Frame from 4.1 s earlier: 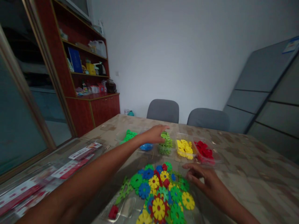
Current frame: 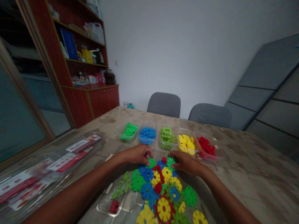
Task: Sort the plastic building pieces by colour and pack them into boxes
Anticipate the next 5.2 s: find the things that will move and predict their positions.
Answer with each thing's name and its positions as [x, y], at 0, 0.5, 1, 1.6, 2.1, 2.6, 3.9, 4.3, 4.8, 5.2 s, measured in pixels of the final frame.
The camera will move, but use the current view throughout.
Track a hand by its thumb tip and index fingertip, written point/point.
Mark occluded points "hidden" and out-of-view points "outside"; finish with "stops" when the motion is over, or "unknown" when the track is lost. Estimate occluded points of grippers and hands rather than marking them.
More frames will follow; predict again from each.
green flower-shaped piece: [151, 163] [149, 159] [126, 127] hidden hidden hidden hidden hidden hidden hidden
green flower-shaped piece: [171, 164] [175, 163] [146, 128] hidden hidden hidden hidden hidden hidden hidden
left hand: [147, 166]/[150, 161] [147, 161]/[148, 156] [126, 125]/[123, 127] [137, 131]/[138, 132] [149, 187]/[157, 174] [137, 194]/[148, 176] [145, 174]/[148, 179] [146, 177]/[145, 181] [142, 180]/[145, 180] [143, 194]/[150, 181]
right hand: [174, 168]/[170, 161] [178, 165]/[176, 159] [145, 127]/[145, 124] [165, 165]/[163, 166] [179, 197]/[173, 183] [182, 197]/[183, 194] [200, 196]/[192, 192] [181, 190]/[174, 190] [182, 198]/[173, 190] [181, 207]/[174, 192]

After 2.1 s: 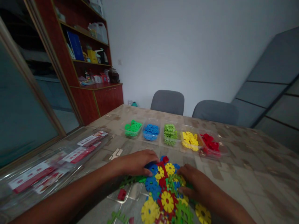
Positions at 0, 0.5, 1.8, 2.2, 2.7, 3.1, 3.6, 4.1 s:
blue flower-shaped piece: [151, 170] [151, 170] [151, 170] [151, 170] [151, 170] [151, 170] [146, 183] [154, 189]
blue flower-shaped piece: hidden [178, 191] [178, 191] [178, 191] [178, 191] [178, 190] [184, 184] [199, 185]
left hand: [153, 179]/[160, 167] [142, 185]/[152, 169] [149, 167]/[152, 172] [150, 170]/[149, 173] [146, 172]/[149, 173] [147, 185]/[154, 173] [143, 190]/[149, 180] [154, 194]/[153, 190]
right hand: [182, 190]/[176, 176] [184, 189]/[185, 187] [202, 189]/[195, 186] [184, 183]/[177, 183] [185, 191]/[176, 183] [184, 198]/[177, 185] [187, 185]/[183, 183] [204, 187]/[200, 187]

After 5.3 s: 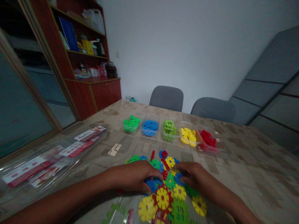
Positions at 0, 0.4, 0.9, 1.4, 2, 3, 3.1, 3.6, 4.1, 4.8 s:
blue flower-shaped piece: [152, 185] [151, 187] [145, 171] [140, 173] [140, 162] [143, 140] [144, 135] [148, 121] hidden hidden
blue flower-shaped piece: [179, 179] [177, 165] [182, 168] [188, 163] [183, 159] [162, 154] [162, 154] [159, 149] [152, 122] hidden
left hand: [149, 196]/[165, 185] [145, 196]/[154, 183] [143, 174]/[149, 169] [139, 176]/[148, 166] [137, 167]/[145, 160] [142, 141]/[141, 141] [143, 138]/[141, 137] [146, 121]/[147, 119] [134, 128]/[136, 127] [152, 181]/[159, 174]
right hand: [182, 180]/[173, 179] [177, 166]/[173, 159] [181, 168]/[180, 163] [186, 159]/[185, 157] [182, 154]/[178, 155] [164, 158]/[161, 153] [166, 161]/[164, 153] [162, 153]/[162, 148] [151, 120]/[152, 118] [191, 198]/[189, 200]

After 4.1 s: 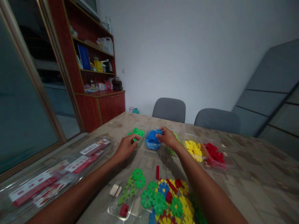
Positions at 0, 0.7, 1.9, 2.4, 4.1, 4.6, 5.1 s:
red toothed frame piece: hidden hidden hidden outside [198, 185] [216, 151] [216, 151]
left hand: [138, 142]/[141, 140] [158, 204]/[165, 195] outside outside unknown
right hand: [155, 133]/[156, 131] outside outside outside [207, 185]/[210, 194] [226, 151]/[222, 150] [230, 165]/[226, 165]

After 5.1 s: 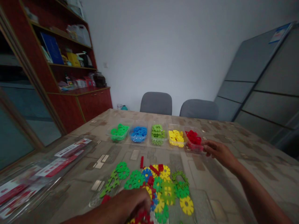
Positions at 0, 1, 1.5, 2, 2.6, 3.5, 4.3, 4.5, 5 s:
red toothed frame piece: [193, 136] [190, 131] [190, 135] [190, 133] [190, 134] [191, 136] [188, 135] stops
left hand: outside/[144, 208] [178, 144]/[180, 142] [145, 167]/[145, 169] [141, 175]/[145, 177] [141, 178]/[146, 182] [134, 162]/[139, 166] [130, 178]/[139, 165] [143, 216]/[152, 196] [129, 170]/[134, 169]
right hand: [203, 146]/[201, 147] [188, 128]/[188, 127] [184, 133]/[185, 131] [183, 130]/[184, 128] unknown

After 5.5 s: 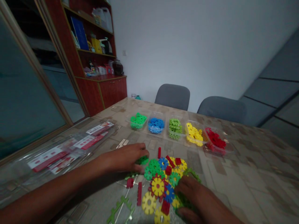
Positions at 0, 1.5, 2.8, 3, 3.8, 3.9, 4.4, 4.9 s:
green flower-shaped piece: [143, 161] [150, 162] [149, 168] [147, 167] [138, 118] [135, 117] [138, 120] hidden
green flower-shaped piece: [175, 179] [193, 170] [193, 175] [187, 174] [142, 122] [139, 118] hidden hidden
left hand: [142, 173]/[147, 163] [146, 165]/[148, 159] [143, 172]/[150, 164] [144, 171]/[146, 167] [139, 125]/[138, 123] [136, 119]/[136, 115] [140, 120]/[144, 118] [126, 205]/[147, 187]
right hand: [181, 212]/[174, 202] [192, 170]/[190, 172] [195, 175]/[193, 178] [189, 174]/[191, 178] [140, 124]/[141, 124] [138, 113]/[138, 113] [160, 136]/[159, 136] [192, 217]/[176, 195]

